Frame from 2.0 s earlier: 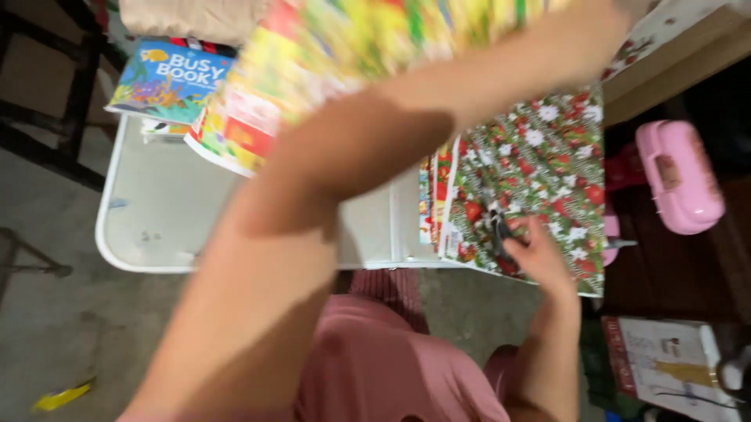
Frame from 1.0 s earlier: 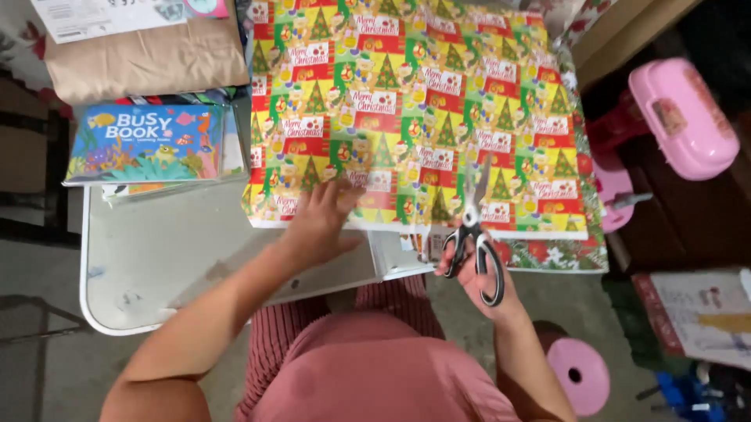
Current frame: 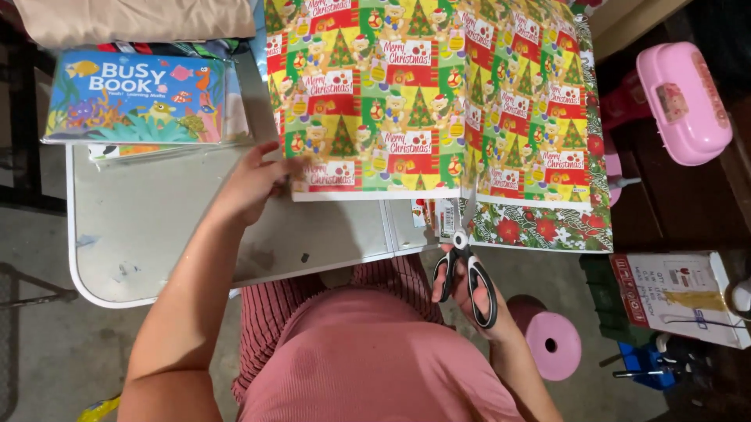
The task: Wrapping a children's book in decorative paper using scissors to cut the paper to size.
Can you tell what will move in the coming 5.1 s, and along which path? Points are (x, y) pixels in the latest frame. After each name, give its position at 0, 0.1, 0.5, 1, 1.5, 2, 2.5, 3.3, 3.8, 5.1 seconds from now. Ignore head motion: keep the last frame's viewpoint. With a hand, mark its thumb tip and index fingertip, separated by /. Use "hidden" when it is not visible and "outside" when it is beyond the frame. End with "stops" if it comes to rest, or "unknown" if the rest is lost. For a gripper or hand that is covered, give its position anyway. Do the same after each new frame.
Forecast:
black and white scissors: (461, 247) (463, 248) (462, 252) (455, 270) (459, 274) (460, 271) (459, 271) (460, 268) (459, 267) (451, 263)
yellow Merry Christmas wrapping paper sheet: (422, 100) (421, 100) (416, 118) (420, 133) (412, 134) (411, 137) (415, 137) (413, 136) (414, 133) (410, 129)
left hand: (308, 159)/(283, 144) (309, 154)/(302, 144) (303, 194)/(288, 172) (406, 254)/(412, 249) (427, 220)/(429, 230) (435, 227)/(435, 233) (447, 232)/(439, 233) (449, 230)/(443, 232) (452, 231)/(445, 232) (445, 228)/(436, 229)
right hand: (485, 292)/(444, 245) (487, 293)/(447, 242) (487, 300)/(447, 247) (477, 326)/(438, 267) (490, 328)/(440, 268) (477, 318)/(445, 267) (472, 320)/(444, 267) (474, 314)/(446, 263) (474, 314)/(447, 262) (454, 295)/(443, 265)

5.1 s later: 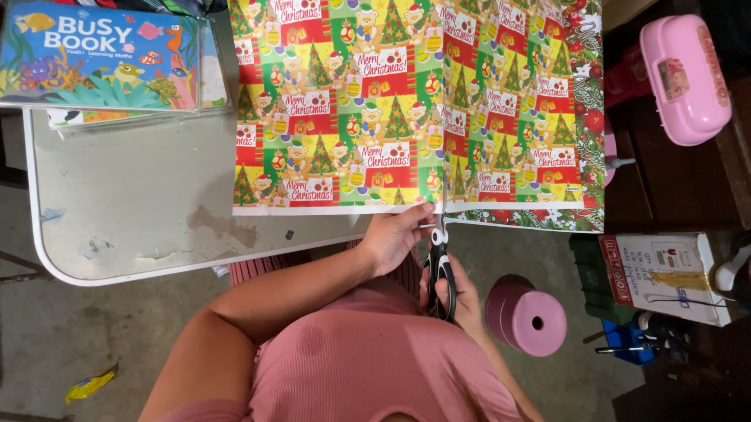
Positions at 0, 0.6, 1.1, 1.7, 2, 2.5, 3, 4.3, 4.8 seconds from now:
black and white scissors: (439, 244) (437, 236) (439, 231) (441, 226) (441, 223) (441, 217) (444, 202) (442, 181) (439, 180)
left hand: (435, 209)/(426, 209) (435, 213)/(422, 209) (437, 221)/(425, 215) (440, 222)/(427, 219) (441, 227)/(427, 226) (443, 232)/(430, 231) (435, 231)/(426, 234) (438, 230)/(422, 226) (433, 231)/(420, 229)
right hand: (441, 277)/(431, 246) (440, 270)/(445, 254) (443, 263)/(446, 257) (443, 248)/(444, 249) (441, 245)/(444, 249) (442, 236)/(443, 243) (444, 228)/(446, 234) (451, 218)/(445, 216) (444, 216)/(442, 212)

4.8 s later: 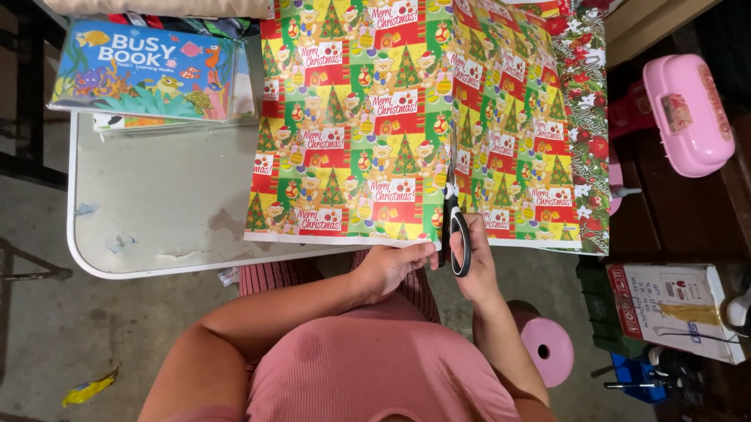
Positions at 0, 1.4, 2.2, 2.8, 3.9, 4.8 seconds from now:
black and white scissors: (452, 197) (451, 188) (446, 179) (449, 166) (445, 153) (447, 144)
yellow Merry Christmas wrapping paper sheet: (408, 124) (399, 128) (384, 128) (380, 126) (366, 134) (362, 128)
left hand: (443, 246)/(430, 244) (439, 258)/(425, 250) (435, 259)/(420, 260) (441, 261)/(428, 250) (431, 270)/(424, 236) (441, 264)/(430, 243)
right hand: (455, 232)/(453, 229) (449, 209)/(448, 210) (443, 197)/(449, 200) (443, 184)/(450, 187) (441, 166)/(449, 171) (441, 159)/(454, 158)

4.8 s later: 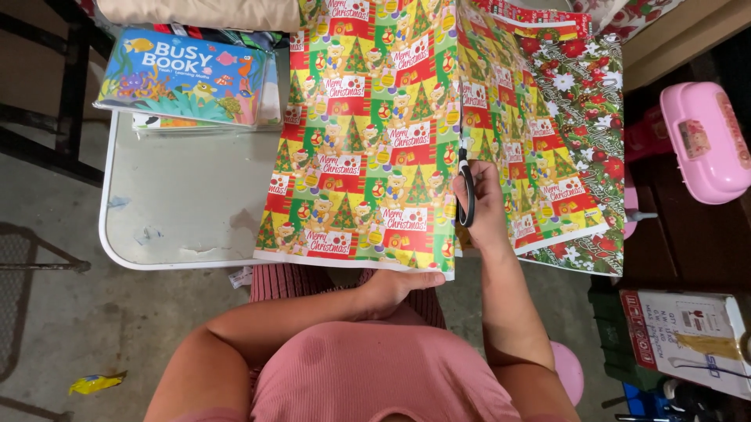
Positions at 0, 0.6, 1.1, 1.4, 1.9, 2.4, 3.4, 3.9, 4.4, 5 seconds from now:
black and white scissors: (462, 162) (499, 195) (493, 187) (487, 188) (476, 212) (463, 214) (457, 211) (452, 213) (447, 210) (443, 212)
yellow Merry Christmas wrapping paper sheet: (381, 143) hidden hidden hidden (396, 138) (370, 161) (362, 172) stops
right hand: (456, 176)/(469, 175) (495, 217)/(502, 195) (504, 233)/(509, 200) (493, 234)/(501, 200) (489, 260)/(492, 229) (473, 260)/(481, 231) (463, 254)/(473, 229) (465, 257)/(467, 228) (458, 254)/(466, 230) (454, 256)/(459, 231)

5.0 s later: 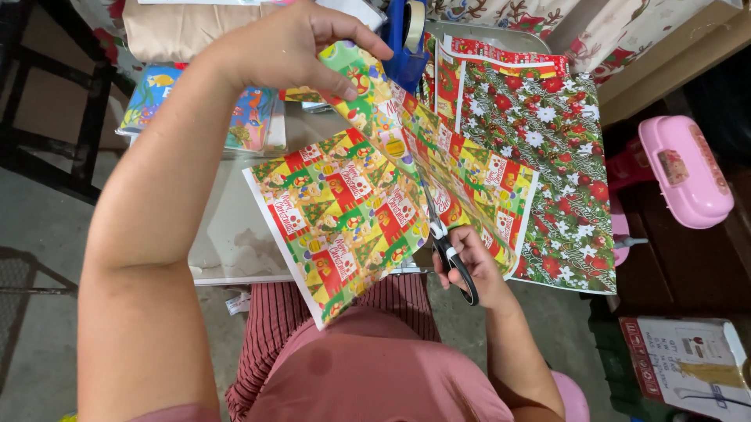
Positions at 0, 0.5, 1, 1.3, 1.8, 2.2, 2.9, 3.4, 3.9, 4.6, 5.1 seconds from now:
black and white scissors: (439, 234) (462, 235) (471, 235) (469, 234) (464, 233) (462, 234) (459, 230) (457, 222) (455, 220) (448, 222) (444, 218)
yellow Merry Christmas wrapping paper sheet: (361, 197) (374, 201) (384, 198) (387, 196) (381, 202) (377, 203) (375, 206) (371, 206) (367, 209) (362, 219) (356, 224)
left hand: (352, 102)/(385, 58) (382, 82)/(449, 59) (398, 75)/(466, 56) (397, 75)/(464, 55) (399, 90)/(465, 75) (400, 92)/(464, 78) (396, 104)/(459, 84) (415, 96)/(447, 80) (415, 99)/(450, 83) (410, 121)/(443, 107) (412, 132)/(444, 122)
right hand: (450, 275)/(454, 253) (472, 278)/(473, 252) (476, 278)/(483, 256) (470, 276)/(478, 257) (468, 274)/(470, 251) (463, 275)/(468, 255) (460, 268)/(464, 249) (460, 263)/(464, 242) (454, 260)/(459, 241) (447, 261)/(455, 244) (445, 257)/(448, 235)

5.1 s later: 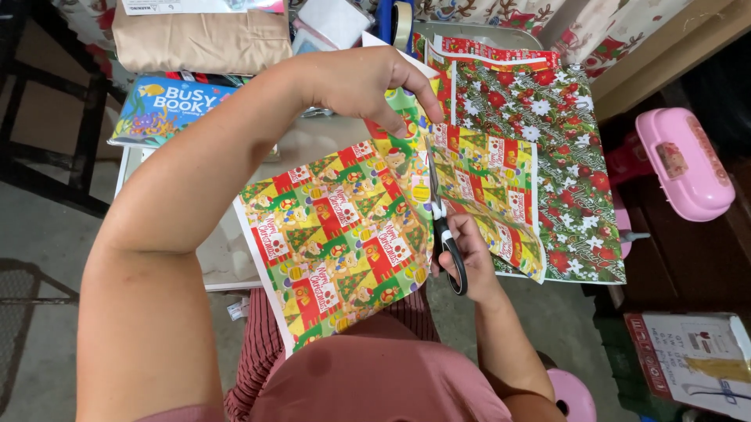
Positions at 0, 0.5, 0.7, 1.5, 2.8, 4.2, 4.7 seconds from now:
black and white scissors: (440, 218) (444, 210) (444, 209) (445, 206) (446, 198) (508, 207) (508, 207)
yellow Merry Christmas wrapping paper sheet: (350, 227) (348, 227) (348, 228) (345, 229) (347, 236) (418, 129) (198, 83)
left hand: (403, 133)/(435, 122) (415, 134)/(445, 124) (415, 136)/(445, 125) (427, 127)/(455, 113) (428, 133)/(453, 112) unknown
right hand: (442, 257)/(445, 236) (444, 247)/(449, 228) (442, 246)/(450, 230) (448, 246)/(451, 221) (444, 232)/(447, 216) (494, 173)/(493, 175) (397, 235)/(401, 223)

